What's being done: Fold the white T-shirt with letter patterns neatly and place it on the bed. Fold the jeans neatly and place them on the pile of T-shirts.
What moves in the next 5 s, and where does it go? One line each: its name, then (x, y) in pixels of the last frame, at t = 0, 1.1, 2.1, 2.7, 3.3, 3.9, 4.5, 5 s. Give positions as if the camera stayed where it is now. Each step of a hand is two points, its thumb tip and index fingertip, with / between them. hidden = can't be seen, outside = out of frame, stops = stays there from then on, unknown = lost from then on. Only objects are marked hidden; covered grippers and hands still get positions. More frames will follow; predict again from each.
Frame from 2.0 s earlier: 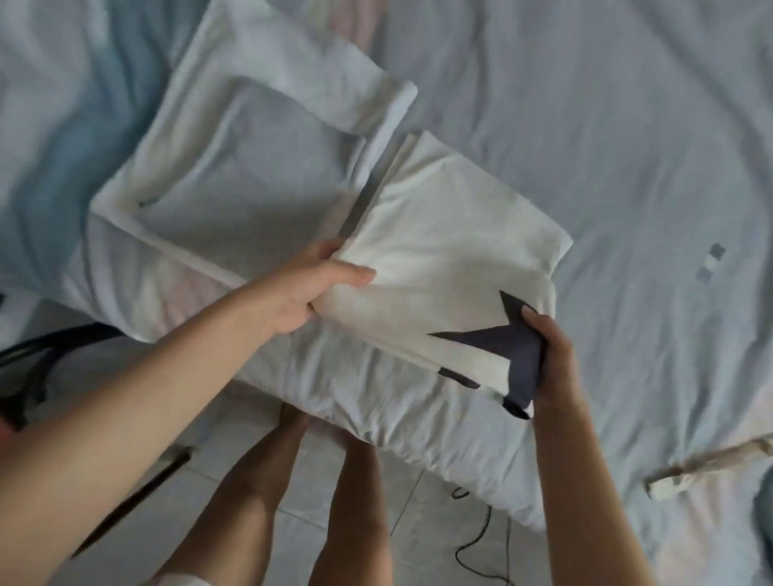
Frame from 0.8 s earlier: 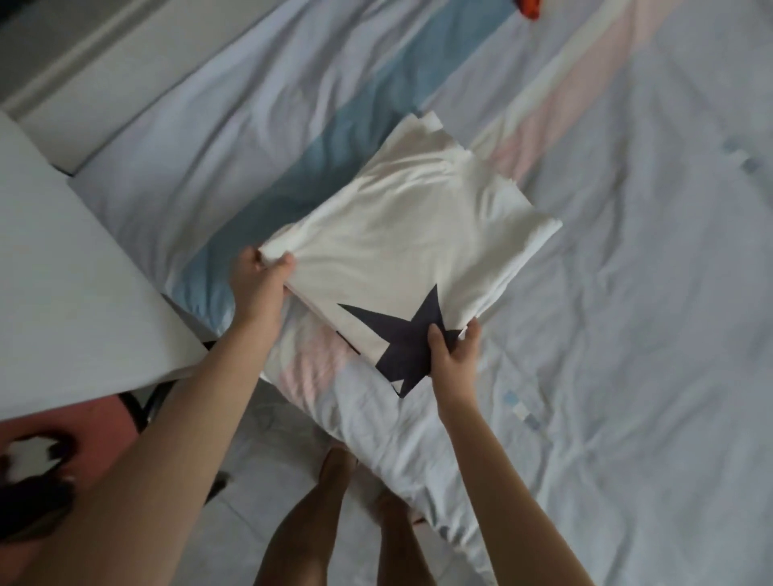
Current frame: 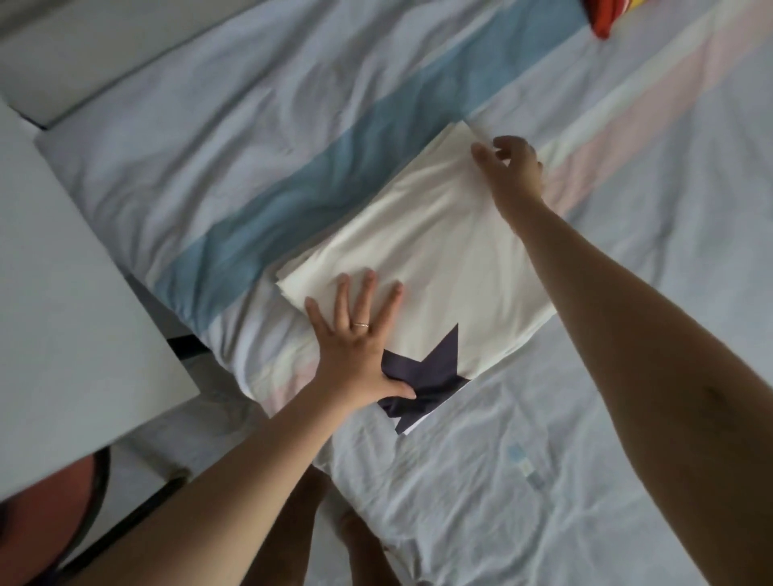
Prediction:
white T-shirt with dark star: (429, 266) (454, 292) stops
left hand: (414, 405)/(393, 283) (391, 293)/(370, 243) (488, 493)/(431, 420) outside outside unknown
right hand: (473, 143)/(492, 141) (413, 234)/(400, 193) (575, 474)/(599, 438) outside outside outside unknown

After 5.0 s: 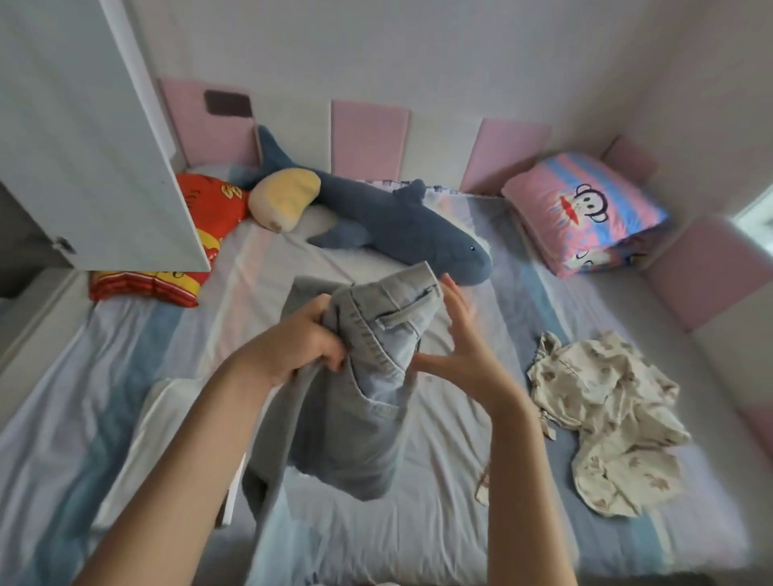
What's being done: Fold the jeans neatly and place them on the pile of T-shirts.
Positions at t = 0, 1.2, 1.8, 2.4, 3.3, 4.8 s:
light blue jeans: (350, 393) (368, 400) (341, 386) (377, 387) (417, 313) (419, 410)
left hand: (334, 366)/(359, 341) (328, 252)/(339, 254) (322, 263)/(331, 290) (295, 272)/(281, 281) (340, 173)/(363, 165) (384, 426)/(393, 439)
right hand: (395, 361)/(419, 282) (467, 425)/(470, 398) (314, 484)/(375, 373) (552, 317)/(546, 296) (588, 214)/(574, 212) (456, 427)/(442, 435)

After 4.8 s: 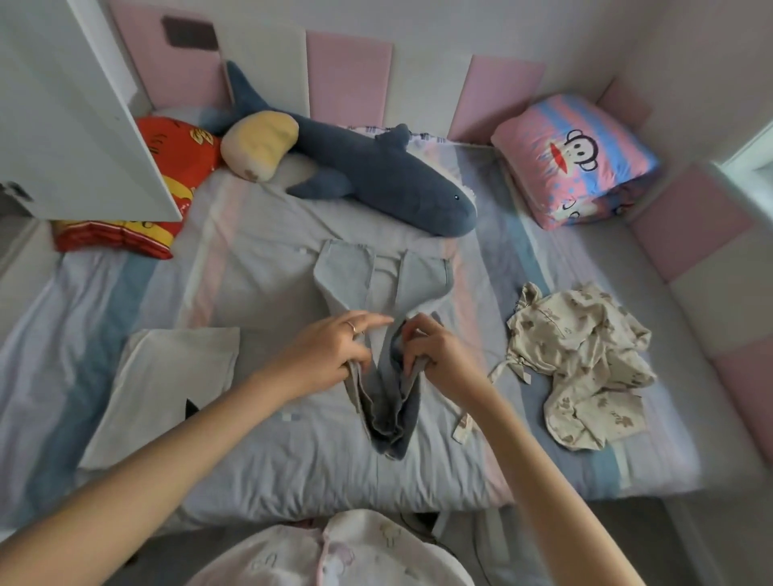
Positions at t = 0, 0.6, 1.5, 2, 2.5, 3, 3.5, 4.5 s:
light blue jeans: (384, 344) (391, 378) (418, 51) (406, 78) outside (387, 275) (354, 383) (356, 382)
left hand: (347, 359)/(358, 373) (373, 319)/(384, 325) outside outside outside (326, 315)/(340, 300) (291, 489)/(308, 472) (329, 334)/(325, 328)
right hand: (420, 360)/(407, 368) (393, 321)/(400, 304) outside outside outside (428, 320)/(421, 310) (399, 502)/(390, 488) (385, 318)/(390, 316)

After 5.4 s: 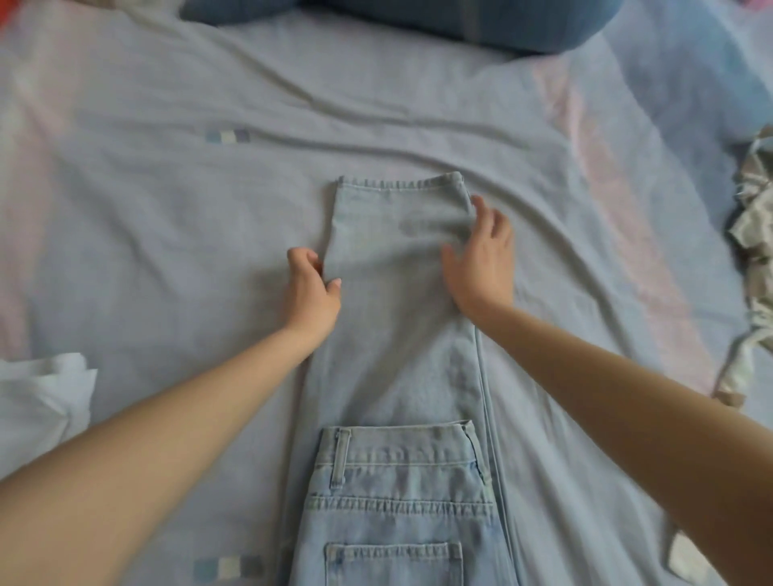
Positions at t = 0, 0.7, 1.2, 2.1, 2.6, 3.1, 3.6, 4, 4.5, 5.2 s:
light blue jeans: (399, 405) (401, 429) (398, 486) outside (404, 473) (414, 445) (401, 470) outside (49, 474) (25, 475)
left hand: (335, 277)/(317, 258) (355, 476)/(347, 412) outside outside (330, 438)/(301, 434) (330, 413)/(316, 397) (303, 574)/(280, 523) outside outside outside
right hand: (451, 241)/(476, 196) (512, 448)/(509, 397) outside outside (485, 443)/(470, 437) (509, 429)/(509, 419) (434, 564)/(438, 521) outside outside outside/(72, 572)

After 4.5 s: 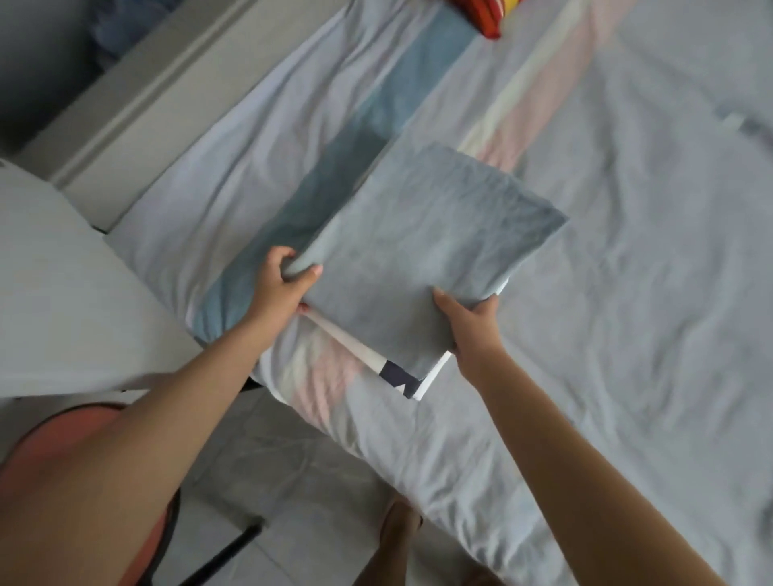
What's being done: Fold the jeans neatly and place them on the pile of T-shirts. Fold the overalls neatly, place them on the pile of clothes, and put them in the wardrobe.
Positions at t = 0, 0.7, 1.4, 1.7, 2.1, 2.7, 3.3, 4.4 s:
light blue jeans: (417, 256) (400, 255) stops
left hand: (318, 263)/(298, 252) (393, 325)/(351, 290) outside/(746, 518) outside/(766, 527) outside/(763, 524) outside unknown
right hand: (430, 287)/(464, 282) (481, 382)/(503, 335) outside outside outside outside unknown

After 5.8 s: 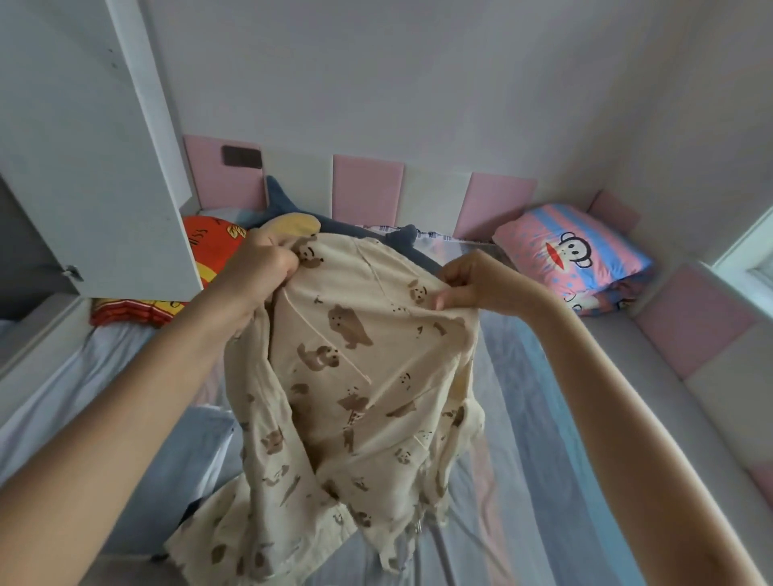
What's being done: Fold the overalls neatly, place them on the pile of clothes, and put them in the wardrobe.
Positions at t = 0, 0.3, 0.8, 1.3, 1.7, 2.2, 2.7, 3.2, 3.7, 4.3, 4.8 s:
cream bear-print overalls: (350, 393) (311, 405) (260, 422) (272, 414) (271, 415) (317, 392) (309, 447) (335, 495) (398, 142) (367, 370) (339, 474)
left hand: (294, 273)/(299, 278) (266, 295)/(276, 284) (203, 301)/(215, 298) (209, 277)/(219, 265) (149, 274)/(147, 276) (194, 295)/(201, 276) (233, 374)/(251, 333) (233, 430)/(244, 417) outside (250, 387)/(267, 375) outside/(203, 572)
right hand: (421, 305)/(443, 306) (419, 363)/(424, 350) (421, 200)/(434, 199) (333, 472)/(330, 461) (410, 359)/(405, 351) (479, 326)/(494, 307) (442, 402)/(432, 349) (466, 448)/(463, 435) (587, 30)/(579, 7) (481, 429)/(485, 413) outside/(433, 584)

